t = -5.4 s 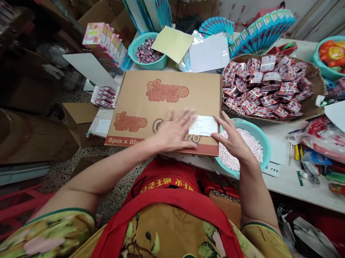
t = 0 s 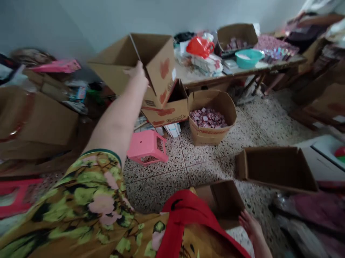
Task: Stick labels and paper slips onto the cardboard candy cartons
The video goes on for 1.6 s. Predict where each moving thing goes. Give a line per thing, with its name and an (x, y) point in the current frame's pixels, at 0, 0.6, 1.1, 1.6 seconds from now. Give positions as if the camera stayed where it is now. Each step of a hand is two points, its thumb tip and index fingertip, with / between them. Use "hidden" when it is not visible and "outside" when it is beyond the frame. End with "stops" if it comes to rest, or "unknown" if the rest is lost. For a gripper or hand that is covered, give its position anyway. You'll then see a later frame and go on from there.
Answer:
right hand: (243, 207)/(245, 209) (247, 235)/(244, 236) outside outside

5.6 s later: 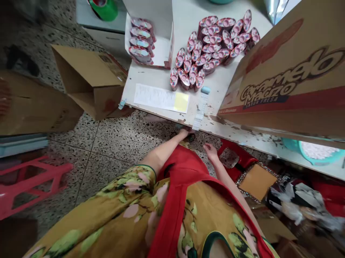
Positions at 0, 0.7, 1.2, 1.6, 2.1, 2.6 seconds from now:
long pale blue sticker strip: (199, 116) (196, 117) (208, 132) (213, 135) (229, 127) (241, 138)

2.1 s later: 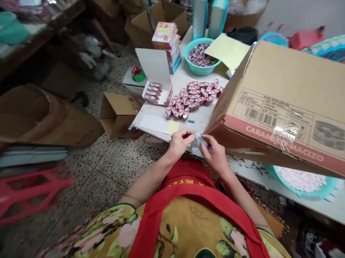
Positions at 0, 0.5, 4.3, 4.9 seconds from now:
brown Caramelo Macizo carton: (280, 108) (280, 108) (246, 98) (257, 91)
long pale blue sticker strip: (197, 143) (202, 151) (216, 158) (218, 161)
left hand: (192, 135)/(193, 136) (194, 141)/(193, 132) (330, 75)/(303, 33) (344, 171)/outside
right hand: (201, 144)/(199, 136) (205, 144)/(198, 134) (234, 147)/(228, 150) unknown

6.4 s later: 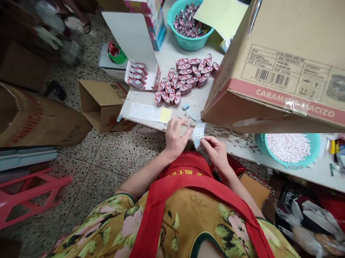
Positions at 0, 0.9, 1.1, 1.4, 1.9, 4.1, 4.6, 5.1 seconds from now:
brown Caramelo Macizo carton: (280, 72) (280, 72) (280, 72) (280, 72) (280, 72) (301, 78) (229, 68) (251, 91)
long pale blue sticker strip: (198, 133) (205, 132) (209, 130) (217, 125) (240, 112) (275, 138) (237, 147) (199, 141)
small printed sticker: hidden (207, 119) (212, 116) (224, 91) (278, 50) (302, 73) hidden hidden
left hand: (194, 129)/(191, 123) (198, 123)/(200, 116) (205, 114)/(202, 109) (223, 84)/(219, 92) (267, 49)/(265, 51) unknown
right hand: (201, 140)/(199, 140) (209, 128)/(204, 116) (216, 126)/(210, 115) (237, 116)/(243, 99) (281, 75)/(291, 52) (337, 141)/(335, 149) (277, 143)/(266, 144) (252, 146)/(246, 144)

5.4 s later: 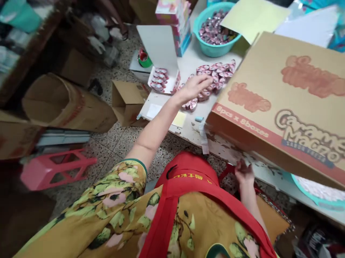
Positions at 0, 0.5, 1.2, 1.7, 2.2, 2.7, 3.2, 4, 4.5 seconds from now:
yellow backing sheet with white labels: (166, 115) (166, 115) (165, 113) (163, 109) (168, 113) (165, 117) stops
white printed paper label: hidden hidden (167, 113) (165, 110) (154, 113) (157, 111) (171, 112) (335, 178) outside
left hand: (201, 80)/(198, 94) (169, 116)/(171, 111) (174, 115)/(174, 114) (171, 113)/(172, 115) (146, 113)/(147, 114) (147, 105)/(152, 110) (165, 101)/(168, 94) (327, 161)/(311, 159) outside/(342, 142)
right hand: (249, 162)/(244, 162) (182, 118)/(179, 115) (172, 114)/(174, 115) (169, 113)/(171, 114) (179, 114)/(179, 114) (161, 113)/(164, 114) (173, 115)/(181, 118) outside outside

